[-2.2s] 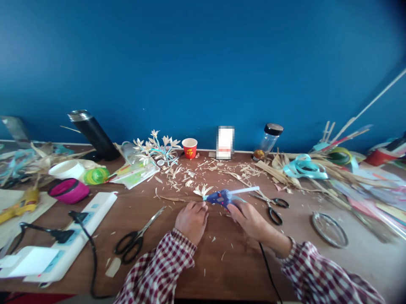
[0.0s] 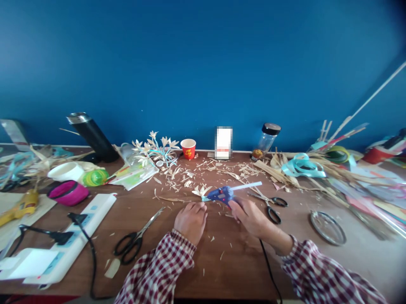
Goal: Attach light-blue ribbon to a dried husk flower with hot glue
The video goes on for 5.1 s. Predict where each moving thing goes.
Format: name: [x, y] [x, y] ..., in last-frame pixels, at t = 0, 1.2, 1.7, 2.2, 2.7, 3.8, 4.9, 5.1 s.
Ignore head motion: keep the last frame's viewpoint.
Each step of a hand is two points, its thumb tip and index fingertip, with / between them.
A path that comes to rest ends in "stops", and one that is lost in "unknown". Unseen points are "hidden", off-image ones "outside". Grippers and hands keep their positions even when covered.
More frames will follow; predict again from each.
blue hot glue gun: [223, 195] [222, 193] [221, 193] [224, 193] [225, 193] [224, 194] [333, 221] [334, 223]
right hand: [230, 202]/[233, 214] [230, 200]/[233, 210] [228, 198]/[231, 209] [231, 197]/[235, 210] [233, 198]/[236, 211] [232, 199]/[235, 211] [343, 237]/[345, 230] [340, 239]/[346, 232]

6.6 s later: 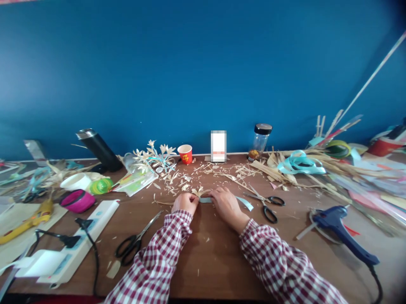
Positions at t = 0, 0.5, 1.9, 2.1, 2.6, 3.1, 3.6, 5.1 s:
light-blue ribbon strip: [207, 200] [212, 193] [215, 201] stops
dried husk flower: [198, 194] [209, 185] [208, 191] [208, 191] [208, 191] [207, 189] [206, 190] [207, 193]
left hand: [198, 198]/[198, 201] [210, 191]/[208, 195] [210, 198]/[210, 199] [210, 198]/[210, 199] [208, 198]/[210, 200] [208, 198]/[211, 196] [212, 198]/[208, 198] [213, 200]/[210, 202]
right hand: [213, 197]/[208, 197] [218, 189]/[211, 192] [216, 197]/[213, 202] [217, 196]/[213, 203] [216, 197]/[216, 204] unknown

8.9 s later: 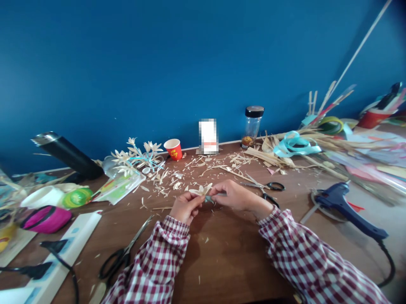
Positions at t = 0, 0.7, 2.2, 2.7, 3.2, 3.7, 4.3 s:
light-blue ribbon strip: [209, 199] [213, 197] [213, 193] [214, 194] [214, 194] [216, 191] [217, 188]
dried husk flower: [204, 191] [200, 188] [201, 186] [202, 185] [204, 185] [207, 183] [208, 179]
left hand: [206, 196]/[200, 200] [205, 192]/[199, 197] [208, 194]/[205, 194] [204, 193]/[203, 194] [202, 195]/[205, 194] [207, 200]/[209, 189] [205, 197]/[209, 185]
right hand: [215, 198]/[209, 202] [210, 199]/[207, 200] [210, 196]/[213, 201] [210, 192]/[208, 199] [208, 193]/[205, 199] [211, 191]/[206, 196] [213, 189]/[210, 192]

